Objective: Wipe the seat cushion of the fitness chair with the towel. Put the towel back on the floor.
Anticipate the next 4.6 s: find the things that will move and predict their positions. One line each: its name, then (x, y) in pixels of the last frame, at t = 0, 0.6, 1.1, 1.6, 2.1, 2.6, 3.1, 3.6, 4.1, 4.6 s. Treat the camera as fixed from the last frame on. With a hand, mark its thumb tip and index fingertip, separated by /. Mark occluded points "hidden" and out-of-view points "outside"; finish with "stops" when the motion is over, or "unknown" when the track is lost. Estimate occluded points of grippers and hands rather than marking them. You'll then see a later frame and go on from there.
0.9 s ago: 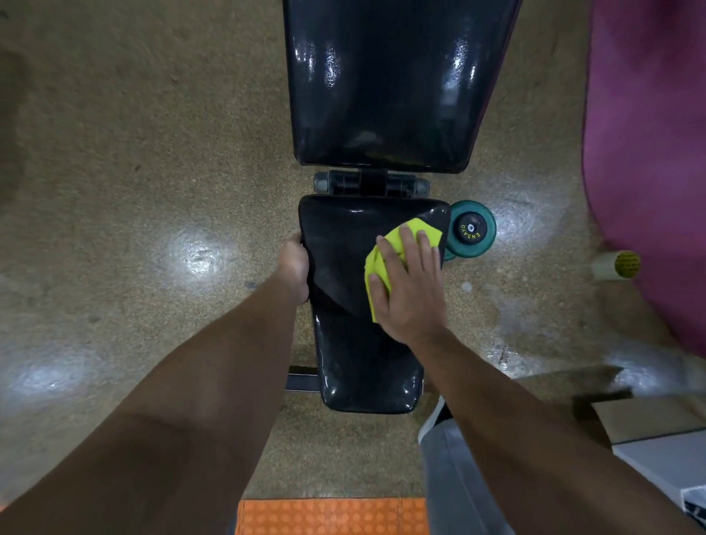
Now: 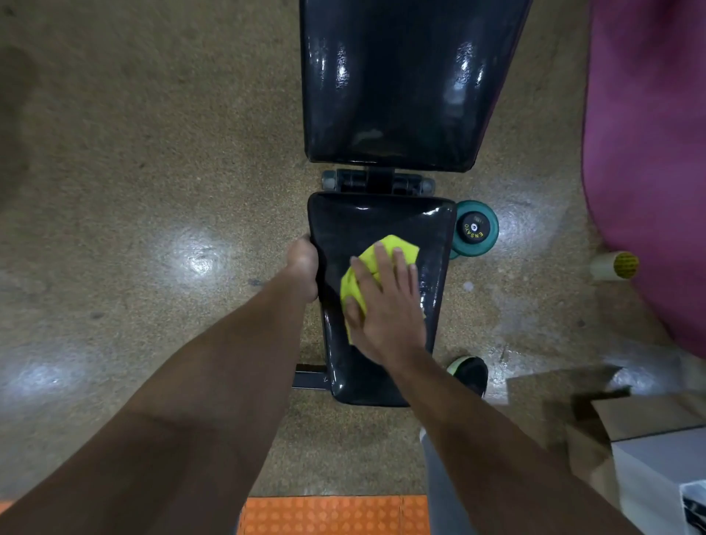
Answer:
yellow-green towel: (375, 278) (409, 264) (411, 288) (406, 318) (391, 338) (352, 352) (338, 344) (331, 345) (488, 241) (516, 242)
left hand: (317, 239)/(341, 243) (316, 245)/(344, 253) (315, 248)/(344, 254) (318, 247)/(347, 253) (319, 246)/(347, 252) (319, 248)/(345, 254) (317, 243)/(343, 255) (312, 244)/(316, 247) (473, 220)/(463, 226) (483, 227)/(482, 227)
right hand: (353, 296)/(359, 260) (386, 274)/(401, 242) (386, 297)/(403, 263) (382, 336)/(391, 298) (367, 365)/(370, 324) (332, 392)/(326, 353) (323, 388)/(318, 353) (329, 330)/(320, 312) (524, 217)/(513, 224) (533, 225)/(521, 231)

